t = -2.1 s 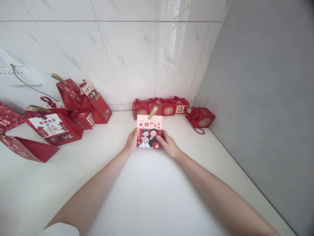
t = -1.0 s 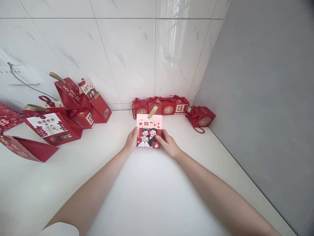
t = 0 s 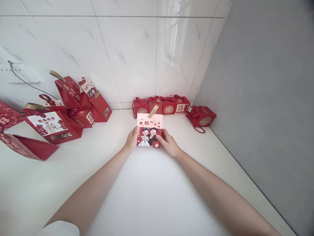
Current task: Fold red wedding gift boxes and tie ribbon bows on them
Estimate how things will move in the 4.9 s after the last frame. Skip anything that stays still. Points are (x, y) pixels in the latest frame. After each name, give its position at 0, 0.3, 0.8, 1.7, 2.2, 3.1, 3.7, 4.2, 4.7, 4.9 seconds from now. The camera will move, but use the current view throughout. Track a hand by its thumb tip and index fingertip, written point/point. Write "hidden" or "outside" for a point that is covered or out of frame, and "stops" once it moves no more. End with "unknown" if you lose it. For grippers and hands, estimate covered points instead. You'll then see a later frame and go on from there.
small red box with gold emblem and ribbon bow: (202, 117) (202, 117) (202, 117) (202, 117) (202, 117) (195, 117) (187, 119) (197, 116) (200, 116) (200, 116)

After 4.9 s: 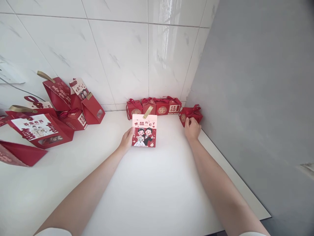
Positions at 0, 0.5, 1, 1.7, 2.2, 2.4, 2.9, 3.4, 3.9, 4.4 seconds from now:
red gift box with cartoon couple and gold strap: (144, 131) (144, 131) (145, 131) (146, 129) (151, 128) (150, 130) (150, 126) stops
left hand: (134, 128)/(140, 127) (134, 128)/(140, 127) (134, 128)/(140, 127) (138, 130)/(141, 128) (152, 146)/(140, 124) (151, 144)/(142, 124) (145, 136)/(148, 126) stops
right hand: (189, 119)/(187, 122) (176, 124)/(180, 119) (179, 124)/(181, 121) (156, 133)/(154, 130) (156, 135)/(160, 126) (153, 139)/(154, 126) (154, 138)/(154, 123) stops

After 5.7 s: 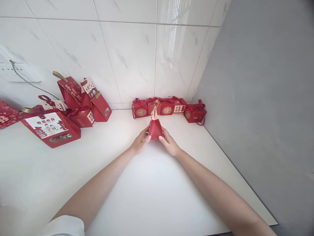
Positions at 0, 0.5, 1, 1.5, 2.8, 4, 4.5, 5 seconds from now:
red gift box with cartoon couple and gold strap: (156, 126) (156, 125) (155, 125) (155, 125) (151, 123) (150, 125) (150, 123) (147, 123)
left hand: (150, 135)/(150, 124) (151, 135)/(151, 124) (151, 135)/(151, 124) (151, 135)/(151, 124) (143, 128)/(143, 121) (141, 126)/(145, 125) (147, 131)/(139, 119) (139, 125)/(147, 123)
right hand: (160, 136)/(159, 124) (160, 136)/(159, 124) (159, 137)/(159, 124) (159, 136)/(158, 124) (159, 137)/(159, 124) (158, 134)/(158, 123) (156, 139)/(158, 124) (156, 143)/(156, 126)

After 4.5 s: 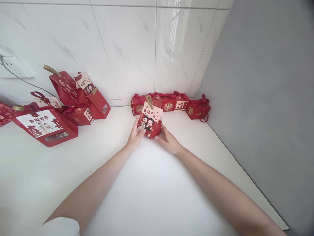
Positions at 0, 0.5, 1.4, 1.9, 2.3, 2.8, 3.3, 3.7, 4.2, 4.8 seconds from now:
red gift box with cartoon couple and gold strap: (150, 121) (146, 121) (157, 126) (162, 126) (160, 127) (158, 125) (156, 125) (152, 123) (152, 120) (155, 134)
left hand: (146, 129)/(138, 117) (138, 123)/(147, 121) (144, 128)/(142, 123) (149, 133)/(150, 129) (148, 132)/(150, 129) (146, 129)/(146, 136) (144, 129)/(145, 123) (139, 124)/(139, 120) (152, 136)/(146, 121) (152, 136)/(152, 129)
right hand: (156, 137)/(158, 122) (156, 142)/(156, 124) (165, 127)/(159, 128) (168, 128)/(164, 128) (169, 128)/(168, 134) (168, 125)/(166, 134) (168, 127)/(167, 118) (162, 131)/(158, 133) (160, 134)/(158, 132) (162, 137)/(165, 125)

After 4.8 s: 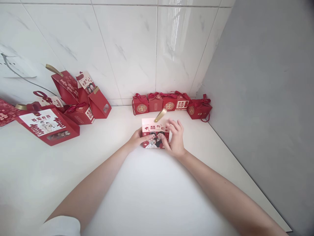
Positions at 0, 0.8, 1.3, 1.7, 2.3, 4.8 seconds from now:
left hand: (152, 135)/(152, 128) (155, 140)/(156, 133) (154, 136)/(153, 128) (155, 140)/(155, 130) (151, 132)/(151, 126) (162, 153)/(166, 151)
right hand: (163, 136)/(165, 124) (166, 128)/(170, 123) (168, 129)/(173, 117) (173, 123)/(171, 129) (166, 133)/(163, 134) unknown

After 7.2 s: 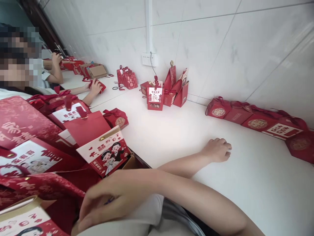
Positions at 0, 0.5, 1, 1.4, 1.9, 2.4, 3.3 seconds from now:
red window gift box with white card: (156, 97) (156, 97) (156, 91) (162, 90) (231, 137) (244, 134) (242, 134)
left hand: (231, 152)/(232, 150) (218, 124)/(220, 120) (166, 100)/(147, 97) (170, 97)/(156, 90) (223, 148)/(235, 124) (222, 136)/(226, 114) (225, 139)/(229, 131)

